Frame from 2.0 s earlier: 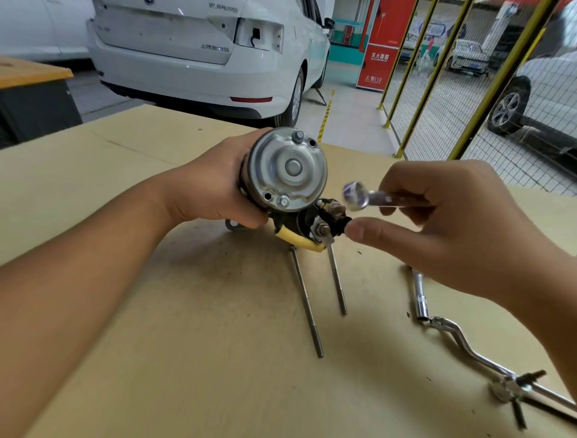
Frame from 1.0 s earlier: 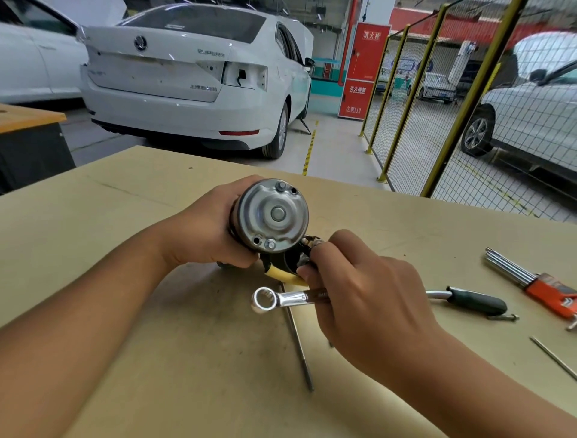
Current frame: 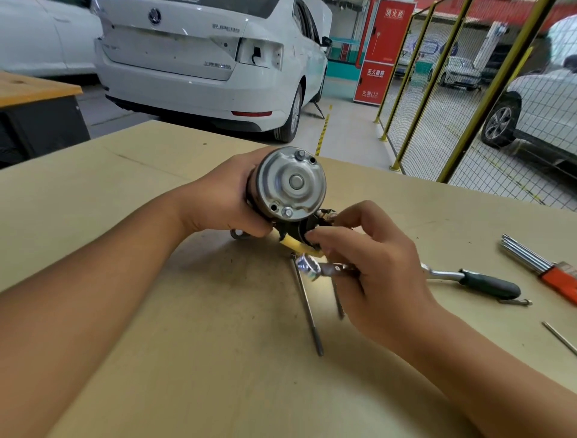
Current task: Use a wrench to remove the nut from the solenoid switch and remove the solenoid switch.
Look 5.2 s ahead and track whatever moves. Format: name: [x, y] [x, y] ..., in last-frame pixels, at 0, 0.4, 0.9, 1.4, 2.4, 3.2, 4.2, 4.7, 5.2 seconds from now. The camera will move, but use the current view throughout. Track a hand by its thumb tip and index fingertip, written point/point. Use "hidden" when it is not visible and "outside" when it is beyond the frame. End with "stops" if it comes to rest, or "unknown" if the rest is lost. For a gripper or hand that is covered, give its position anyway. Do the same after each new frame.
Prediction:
silver combination wrench: [347, 269] [349, 273] [352, 258] [346, 271] [351, 277] [354, 272] [348, 257] [345, 257] [355, 259]
small hex nut: hidden hidden hidden hidden [324, 238] [324, 241] [323, 238] [283, 297] [283, 297]
right hand: [341, 251]/[316, 231] [337, 247]/[321, 228] [329, 229]/[333, 224] [337, 247]/[322, 235] [326, 250]/[320, 225] [323, 252]/[324, 232] [319, 249]/[327, 229] [322, 242]/[329, 236] [325, 253]/[335, 239]

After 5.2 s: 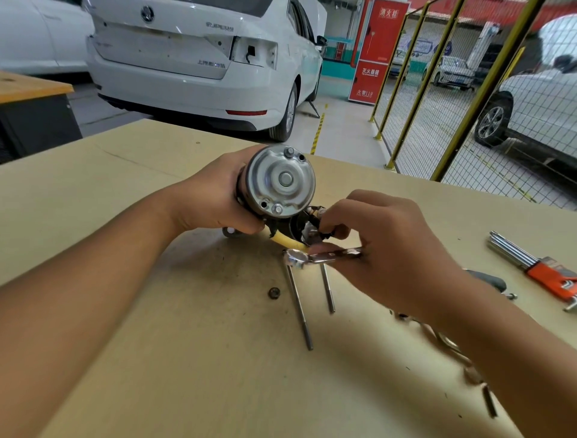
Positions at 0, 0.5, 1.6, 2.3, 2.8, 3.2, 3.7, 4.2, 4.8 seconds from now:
silver combination wrench: [343, 255] [436, 252] [448, 259] stops
silver end cap with yellow lead: [281, 181] [281, 181] [282, 182] [282, 181] [282, 181] [282, 180] [281, 181] [281, 183] [303, 186]
black cylindrical stator housing: [243, 185] [243, 185] [243, 186] [243, 186] [244, 186] [244, 186] [242, 187] [242, 189] [261, 191]
left hand: [258, 226]/[296, 167] [256, 228]/[295, 166] [255, 228]/[293, 166] [257, 228]/[298, 165] [257, 225]/[294, 163] [258, 225]/[294, 163] [262, 228]/[301, 162] [258, 228]/[293, 168] [283, 227]/[292, 163]
right hand: [315, 249]/[324, 236] [397, 248]/[411, 248] [306, 258]/[299, 222] [302, 252]/[294, 229] [315, 255]/[306, 224] [316, 252]/[308, 227] [314, 256]/[306, 232] [320, 254]/[302, 239] [321, 220]/[342, 229]

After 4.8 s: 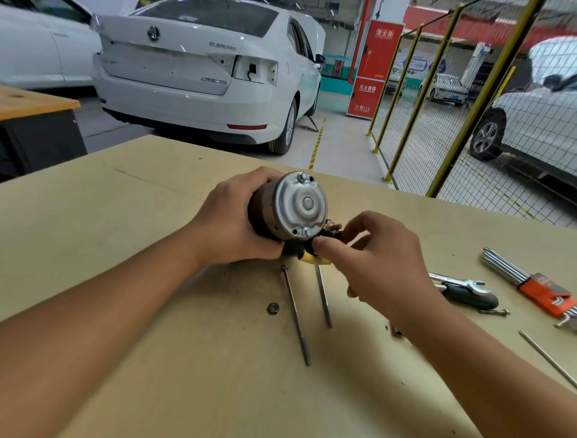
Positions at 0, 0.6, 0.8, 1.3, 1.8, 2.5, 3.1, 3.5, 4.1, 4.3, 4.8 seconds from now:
right hand: [318, 238]/[339, 246] [320, 238]/[335, 268] [319, 238]/[333, 260] [323, 242]/[343, 262] [324, 243]/[349, 263] [322, 232]/[346, 262] [325, 233]/[347, 263] [312, 244]/[330, 286] [322, 240]/[328, 224] [320, 240]/[329, 227] [309, 239]/[329, 258]

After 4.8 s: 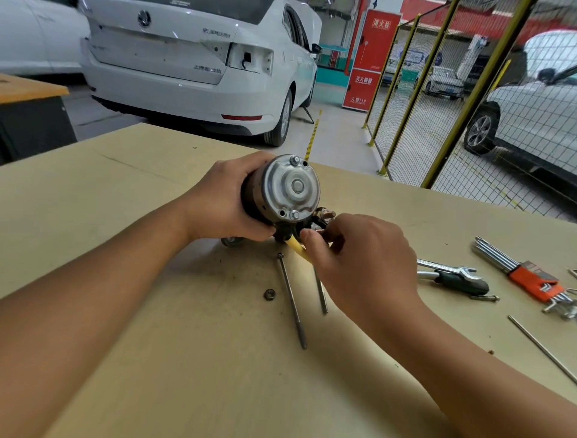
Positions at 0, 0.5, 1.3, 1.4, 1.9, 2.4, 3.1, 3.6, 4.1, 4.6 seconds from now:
starter motor body with solenoid: [275, 212] [276, 212] [274, 212] [275, 211] [275, 214] [275, 211] [275, 212] [273, 213] [262, 206] [269, 209]
silver end cap with yellow lead: [293, 187] [293, 187] [293, 187] [292, 186] [293, 189] [293, 187] [292, 187] [293, 188] [288, 182] [292, 168]
black cylindrical stator housing: [252, 194] [252, 194] [252, 195] [253, 194] [252, 196] [252, 194] [252, 194] [254, 197] [260, 195] [265, 195]
left hand: [273, 230]/[295, 161] [273, 230]/[296, 161] [271, 230]/[296, 163] [271, 230]/[297, 162] [270, 232]/[297, 163] [270, 230]/[294, 162] [273, 229]/[297, 162] [275, 230]/[289, 166] [281, 232]/[285, 170] [276, 230]/[284, 169]
right hand: [306, 226]/[325, 245] [319, 228]/[328, 245] [301, 218]/[338, 255] [304, 214]/[335, 253] [310, 226]/[335, 259] [308, 220]/[335, 258] [307, 226]/[335, 247] [298, 211]/[324, 171] [247, 208]/[284, 169] [253, 188]/[304, 172]

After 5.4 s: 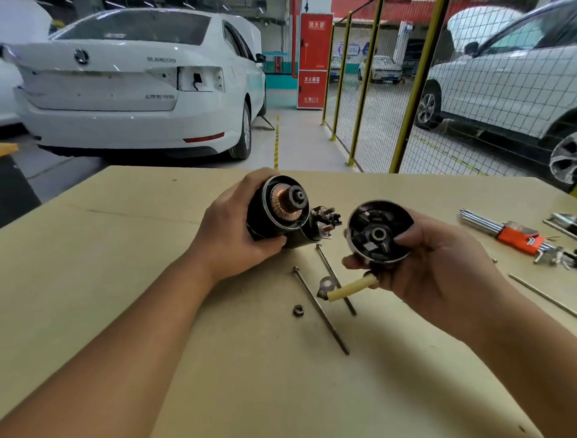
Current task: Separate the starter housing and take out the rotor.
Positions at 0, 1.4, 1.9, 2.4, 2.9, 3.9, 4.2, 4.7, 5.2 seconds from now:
starter motor body with solenoid: [284, 219] [283, 217] [280, 215] [281, 216] [283, 219] [270, 223] [273, 225] [276, 226] [278, 216]
silver end cap with yellow lead: [380, 234] [411, 252] [392, 286] [390, 289] stops
rotor with copper commutator: [287, 200] [295, 203] [293, 200] [294, 202] [296, 207] [281, 199] [280, 200] [272, 202] [417, 130]
left hand: [284, 241]/[278, 176] [287, 241]/[268, 181] [284, 240]/[267, 181] [285, 242]/[269, 181] [285, 245]/[269, 184] [281, 240]/[274, 183] [283, 244]/[278, 187] [284, 245]/[280, 184] [280, 237]/[267, 178]
right hand: [397, 249]/[356, 218] [412, 235]/[390, 228] [380, 269]/[382, 252] [407, 255]/[388, 256] [397, 250]/[395, 248] [277, 201]/[307, 214] [280, 204]/[314, 218] [279, 196]/[318, 216] [442, 98]/[441, 136]

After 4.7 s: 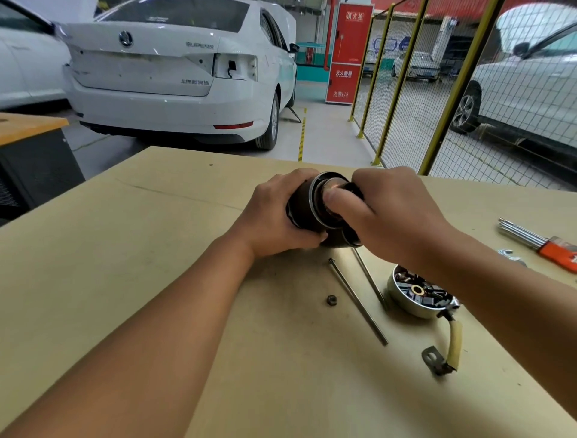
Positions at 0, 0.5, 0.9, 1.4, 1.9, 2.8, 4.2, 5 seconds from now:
starter motor body with solenoid: [314, 217] [319, 207] [318, 205] [319, 201] [318, 200] [303, 203] [304, 201] [312, 200]
rotor with copper commutator: [334, 191] [498, 132] [410, 186] [387, 217] [379, 222] [379, 222] [379, 222] hidden
black cylindrical stator housing: [313, 202] [307, 194] [308, 195] [309, 192] [310, 191] [311, 193] [430, 204] [395, 226]
left hand: [319, 236]/[322, 176] [318, 228]/[310, 169] [318, 227]/[308, 166] [319, 223]/[302, 167] [320, 224]/[304, 168] [324, 223]/[306, 165] [312, 224]/[296, 164] [401, 265]/[392, 195]
right hand: [327, 187]/[361, 210] [513, 101]/[508, 140] [406, 151]/[406, 179] [381, 199]/[394, 215] [365, 210]/[370, 201] [305, 226]/[305, 154] [456, 177]/[407, 195] [401, 259]/[411, 193]

